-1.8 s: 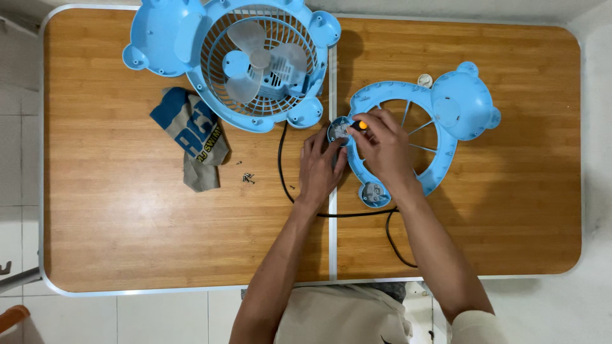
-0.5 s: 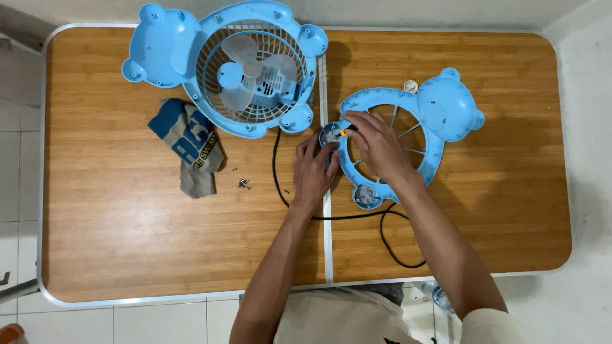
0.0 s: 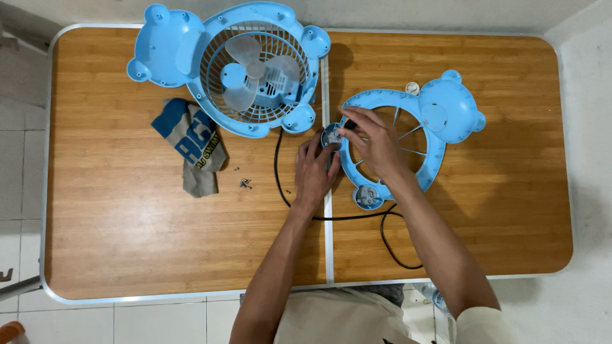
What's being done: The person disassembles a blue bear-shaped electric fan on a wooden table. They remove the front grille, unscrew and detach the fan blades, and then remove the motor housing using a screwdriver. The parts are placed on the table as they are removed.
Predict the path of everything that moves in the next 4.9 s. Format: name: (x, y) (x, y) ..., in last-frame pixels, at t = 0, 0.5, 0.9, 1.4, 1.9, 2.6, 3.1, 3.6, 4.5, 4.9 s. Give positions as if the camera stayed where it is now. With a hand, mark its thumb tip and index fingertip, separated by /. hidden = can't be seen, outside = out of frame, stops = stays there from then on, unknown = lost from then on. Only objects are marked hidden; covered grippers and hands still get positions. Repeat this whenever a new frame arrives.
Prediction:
right hand: (343, 132)/(341, 112) (343, 127)/(341, 111) (344, 125)/(342, 107) (347, 126)/(348, 117) (347, 125)/(343, 112) (347, 124)/(353, 114) (347, 123)/(351, 115) (352, 120)/(352, 107) (349, 118)/(345, 101) (347, 118)/(343, 106)

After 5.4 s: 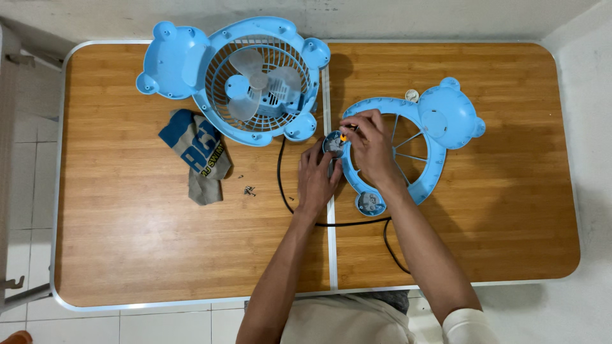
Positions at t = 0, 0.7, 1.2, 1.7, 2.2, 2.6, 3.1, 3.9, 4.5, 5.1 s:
orange and black screwdriver: (346, 135) (350, 133) (353, 135) (369, 137) (367, 140) (373, 147) (363, 165) (364, 178) (361, 178) (328, 184)
left hand: (340, 162)/(334, 153) (342, 152)/(338, 141) (337, 151)/(341, 139) (340, 151)/(339, 144) (340, 148)/(338, 143) (316, 176)/(315, 167) (290, 198)/(290, 188) (291, 199)/(293, 192) (286, 201)/(294, 188) (258, 190)/(257, 183)
right hand: (343, 129)/(340, 121) (351, 134)/(349, 120) (358, 135)/(355, 124) (375, 135)/(378, 124) (372, 139)/(376, 129) (382, 144)/(388, 135) (372, 163)/(376, 154) (374, 174)/(377, 167) (373, 175)/(377, 167) (339, 178)/(340, 169)

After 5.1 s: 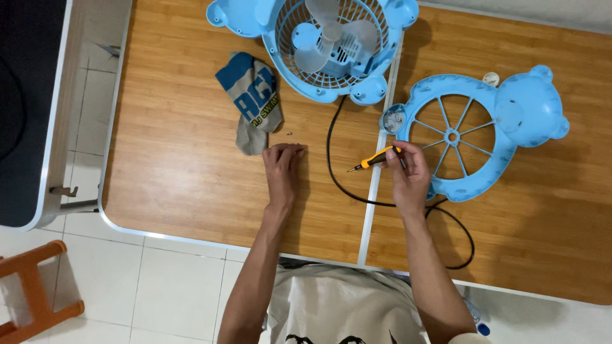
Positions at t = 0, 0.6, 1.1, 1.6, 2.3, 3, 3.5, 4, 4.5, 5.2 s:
orange and black screwdriver: (377, 159) (390, 160) (397, 170) (378, 124) (364, 138) (361, 142) (362, 145) stops
blue bear-shaped front grille: (471, 129) (471, 129) (471, 129) (473, 122) (451, 116) (439, 115) (442, 110) (430, 112) stops
grey plastic paw insert: (417, 185) (417, 185) (417, 185) (417, 185) (417, 185) (417, 185) (417, 185) (433, 183) stops
left hand: (301, 154)/(301, 147) (310, 154)/(299, 131) (402, 181)/(400, 155) (388, 125)/(379, 109) (370, 140)/(359, 133) (354, 153)/(353, 136) (388, 163)/(390, 147) (423, 193)/(434, 187) stops
right hand: (390, 153)/(393, 144) (401, 157)/(409, 146) (398, 177)/(402, 168) (489, 181)/(493, 178) (437, 177)/(441, 163) (468, 175)/(487, 165) (438, 189)/(445, 179) (444, 183)/(445, 179) stops

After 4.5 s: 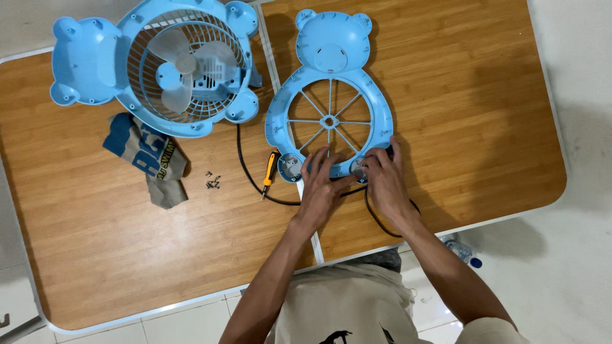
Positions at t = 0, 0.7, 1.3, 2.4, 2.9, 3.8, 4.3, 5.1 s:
grey plastic paw insert: (359, 168) (358, 170) (409, 130) (431, 109) stops
grey plastic paw insert: (291, 167) (291, 167) (291, 167) (291, 167) (288, 172) (286, 175) (290, 166) (306, 167)
left hand: (346, 190)/(358, 178) (348, 187)/(356, 180) (350, 183)/(347, 174) (301, 187)/(281, 163) (299, 188)/(276, 159) (300, 188)/(272, 158) (299, 187)/(271, 159) (304, 171)/(297, 150)
right hand: (366, 168)/(364, 166) (364, 167)/(363, 162) (411, 134)/(408, 126) (345, 139)/(346, 134) (295, 172)/(294, 167) (290, 174)/(287, 165) (294, 163)/(293, 155) (313, 165)/(304, 156)

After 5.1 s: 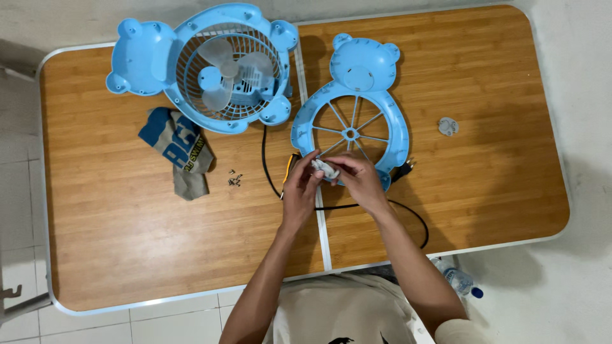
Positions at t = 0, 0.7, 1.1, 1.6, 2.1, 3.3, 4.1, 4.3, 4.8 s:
blue bear-shaped front grille: (354, 117) (354, 117) (354, 117) (349, 116) (368, 106) (378, 88) (442, 112) (500, 103) (489, 101)
grey plastic paw insert: (325, 169) (452, 125) (436, 121) (422, 108) stops
left hand: (323, 173)/(318, 153) (325, 153)/(320, 139) (303, 143)/(287, 126) (294, 133)/(291, 127) (299, 132)/(307, 130) (343, 130)/(342, 111) (395, 139)/(392, 121) (392, 143)/(392, 127) (377, 145)/(380, 138)
right hand: (332, 168)/(324, 160) (464, 126)/(461, 127) (450, 119)/(448, 121) (421, 130)/(425, 125) (444, 146)/(409, 133) (376, 168)/(385, 141) (439, 147)/(456, 121) (492, 131)/(513, 107) (485, 120)/(500, 103)

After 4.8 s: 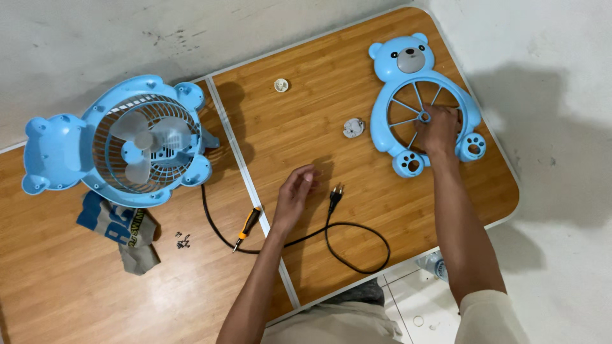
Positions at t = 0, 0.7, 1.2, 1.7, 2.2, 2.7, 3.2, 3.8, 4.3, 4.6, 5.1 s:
blue bear-shaped front grille: (420, 103) (422, 97) (433, 102) stops
blue bear fan body with blades: (129, 144) (129, 144) (129, 144) (129, 144) (129, 144) (129, 144) (129, 144) (129, 144) (137, 157) (136, 153) (158, 159)
grey plastic paw insert: (354, 128) (354, 128) (366, 134) (346, 121) (350, 95) (355, 95) (362, 99) stops
grey plastic paw insert: (354, 126) (354, 126) (363, 133) (345, 122) (350, 95) (357, 94) (365, 97) stops
small white round cap: (281, 85) (281, 85) (281, 85) (316, 96) (337, 87) (345, 91) stops
left hand: (309, 176)/(313, 167) (314, 173)/(318, 169) (289, 108)/(293, 102) (315, 102)/(317, 89) (329, 99)/(334, 78) (318, 106)/(322, 82) (248, 184)/(256, 180) (138, 233)/(113, 229) (159, 203)/(118, 207) (154, 204)/(110, 198) (158, 213)/(121, 198)
right hand: (416, 124)/(423, 106) (421, 116)/(431, 93) (364, 142)/(377, 117) (344, 128)/(350, 106) (347, 102)/(353, 81) (356, 103)/(364, 82) (314, 135)/(317, 123) (186, 117)/(195, 87) (161, 109)/(168, 84) (171, 113)/(187, 103) (196, 119)/(220, 120)

